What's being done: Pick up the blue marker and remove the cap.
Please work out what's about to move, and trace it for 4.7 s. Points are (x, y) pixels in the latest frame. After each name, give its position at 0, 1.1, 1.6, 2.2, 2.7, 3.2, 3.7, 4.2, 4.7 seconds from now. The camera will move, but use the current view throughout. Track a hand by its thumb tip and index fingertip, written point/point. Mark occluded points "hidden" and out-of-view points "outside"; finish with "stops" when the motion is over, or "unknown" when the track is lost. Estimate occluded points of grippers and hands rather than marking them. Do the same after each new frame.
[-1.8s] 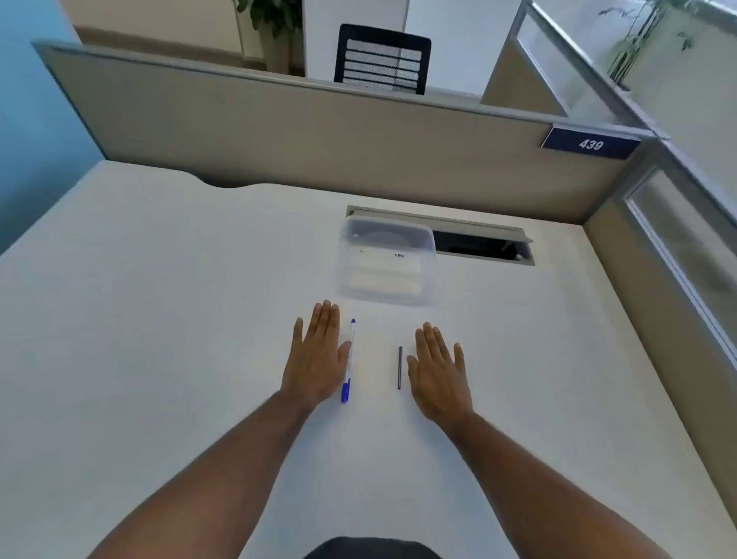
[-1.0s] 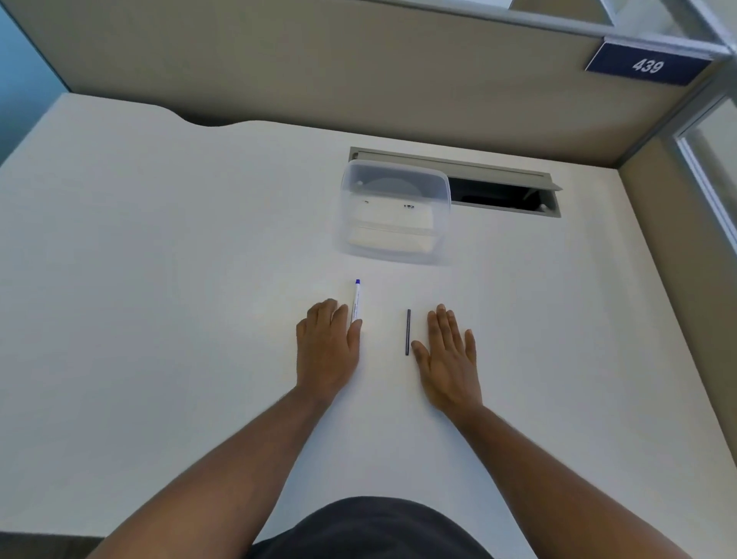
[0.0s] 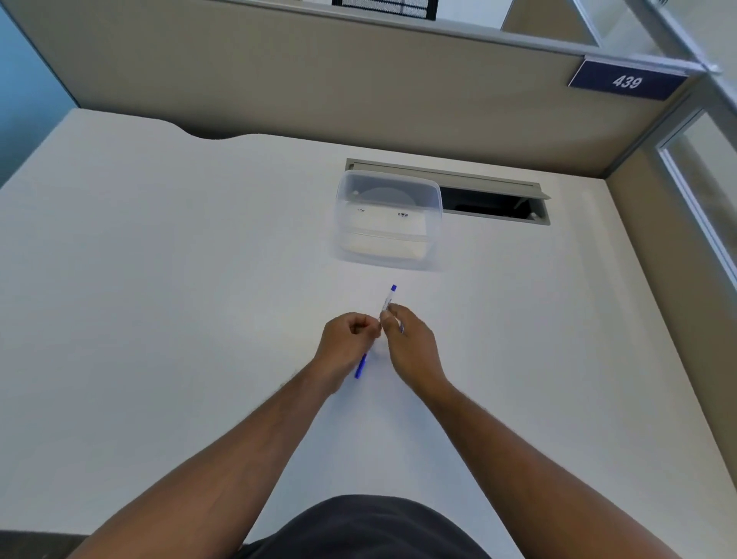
white marker body with blue cap: (378, 327) (367, 365) (370, 367) (374, 341) (372, 356) (372, 360) (372, 353) (370, 346) (363, 355)
small blue marker end cap: (394, 288) hidden hidden hidden hidden hidden hidden hidden (320, 305)
left hand: (377, 322)/(380, 327) (345, 311)/(360, 314) (344, 316)/(357, 317) (349, 314)/(360, 312) (342, 311)/(353, 309) (340, 308)/(352, 308) (337, 301)/(350, 301) (336, 304)/(346, 302) (314, 294)/(325, 293)
right hand: (389, 313)/(380, 313) (366, 355)/(346, 367) (362, 358)/(360, 368) (371, 348)/(379, 360) (370, 349)/(356, 366) (364, 363)/(367, 370) (372, 351)/(355, 370) (371, 348)/(354, 365) (370, 366)/(363, 374)

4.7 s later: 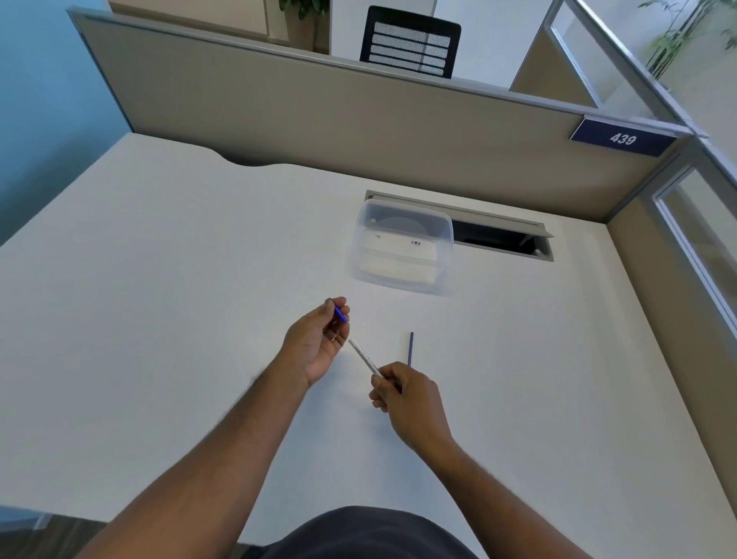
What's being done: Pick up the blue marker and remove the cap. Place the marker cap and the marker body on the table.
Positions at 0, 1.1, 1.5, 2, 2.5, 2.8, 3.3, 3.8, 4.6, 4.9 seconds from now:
white marker body with blue cap: (373, 368) (399, 370) (396, 330) (390, 338) (405, 331) (412, 338) (402, 360) (387, 347) (367, 351) (341, 341)
small blue marker end cap: (340, 313) (349, 330) (347, 339) stops
left hand: (333, 305)/(343, 304) (350, 333)/(349, 334) (327, 352)/(328, 331) (328, 354)/(328, 332) (329, 354)/(329, 333) (329, 352)/(329, 333) (325, 351)/(328, 326) (378, 357)/(376, 336) (366, 358)/(362, 334) (345, 353)/(338, 333)
right hand: (381, 375)/(374, 382) (407, 381)/(387, 363) (396, 333)/(390, 335) (387, 341)/(382, 347) (402, 331)/(397, 332) (407, 341)/(400, 341) (409, 376)/(393, 342) (397, 387)/(381, 341) (390, 373)/(384, 329) (390, 357)/(384, 351)

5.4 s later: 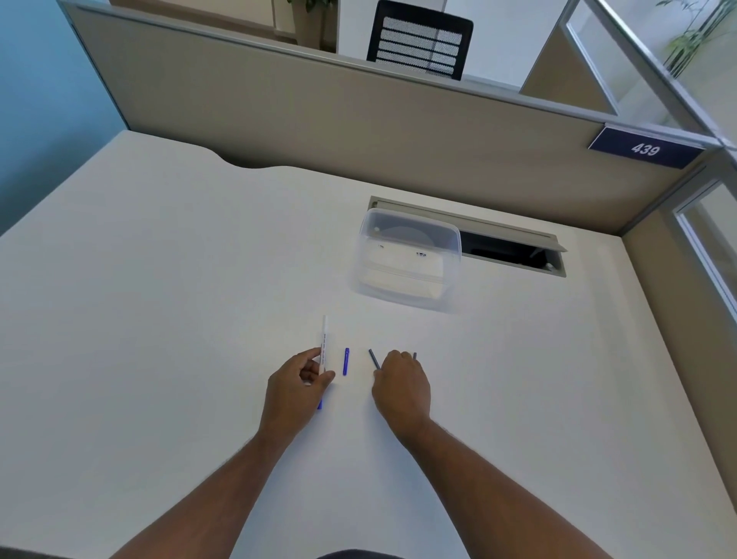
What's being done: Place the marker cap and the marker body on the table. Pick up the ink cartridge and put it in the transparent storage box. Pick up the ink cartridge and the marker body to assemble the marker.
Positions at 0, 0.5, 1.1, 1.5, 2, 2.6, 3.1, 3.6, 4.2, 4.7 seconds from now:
white marker body with blue cap: (322, 363) (322, 363) (323, 361) (322, 362) (322, 364) (331, 361) (356, 371) (352, 373) (329, 363) (320, 357)
small blue marker end cap: (346, 361) (346, 361) (346, 361) (346, 361) (346, 361) (346, 361) (346, 361) (346, 361) (346, 361) (373, 359)
dark ink cartridge: (375, 361) (384, 309) (401, 248) (396, 289) stops
dark ink cartridge: (415, 356) (415, 356) (415, 356) (415, 356) (409, 362) (398, 352) (414, 336) (408, 341) hidden hidden
left hand: (331, 373)/(322, 353) (331, 372)/(322, 353) (331, 373)/(321, 355) (331, 374)/(321, 356) (329, 372)/(323, 355) (323, 375)/(333, 368) (342, 380)/(356, 374) (339, 381)/(351, 372) (317, 373)/(333, 364) (311, 367)/(323, 356)
right hand: (384, 370)/(386, 372) (402, 316)/(398, 316) (423, 250)/(414, 249) (419, 268)/(410, 257) (405, 368)/(415, 374) (413, 358)/(410, 362) (411, 328)/(407, 326) (400, 337)/(398, 333) (378, 357)/(376, 343) (344, 366)/(342, 358)

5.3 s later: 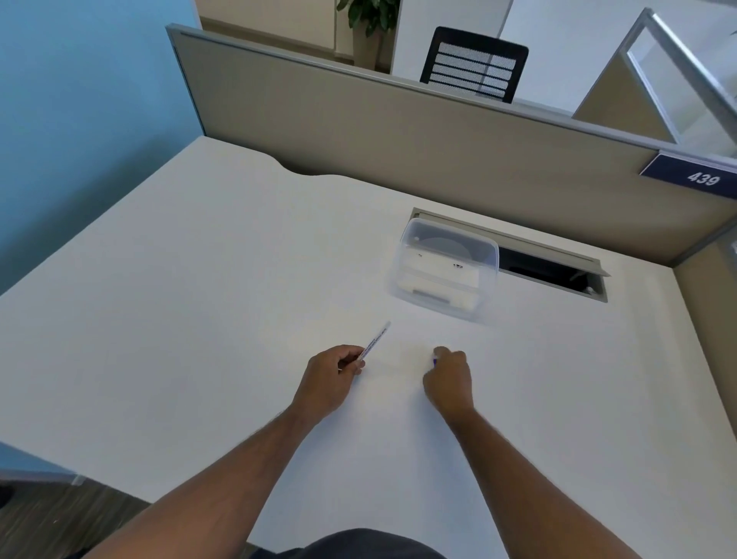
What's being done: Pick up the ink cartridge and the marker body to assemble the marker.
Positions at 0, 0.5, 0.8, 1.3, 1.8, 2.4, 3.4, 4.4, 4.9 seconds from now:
white marker body with blue cap: (362, 356) (379, 357) (382, 362) (383, 366) (387, 369) (392, 371) (399, 367) (405, 379) (407, 382)
small blue marker end cap: (435, 361) (427, 330) (427, 332) (426, 332) (432, 331) hidden hidden hidden (427, 339)
left hand: (357, 363)/(363, 356) (374, 366)/(381, 359) (376, 371)/(382, 365) (379, 376)/(385, 370) (383, 378)/(389, 374) (382, 380)/(390, 375) (389, 371)/(398, 384) (403, 378)/(410, 388) (392, 373)/(395, 386)
right hand: (445, 378)/(436, 367) (439, 324)/(437, 318) (439, 323)/(436, 317) (428, 327)/(431, 318) (426, 334)/(426, 325) (432, 340)/(421, 335) (433, 339)/(423, 339) (438, 344)/(429, 342) (419, 357)/(412, 369)

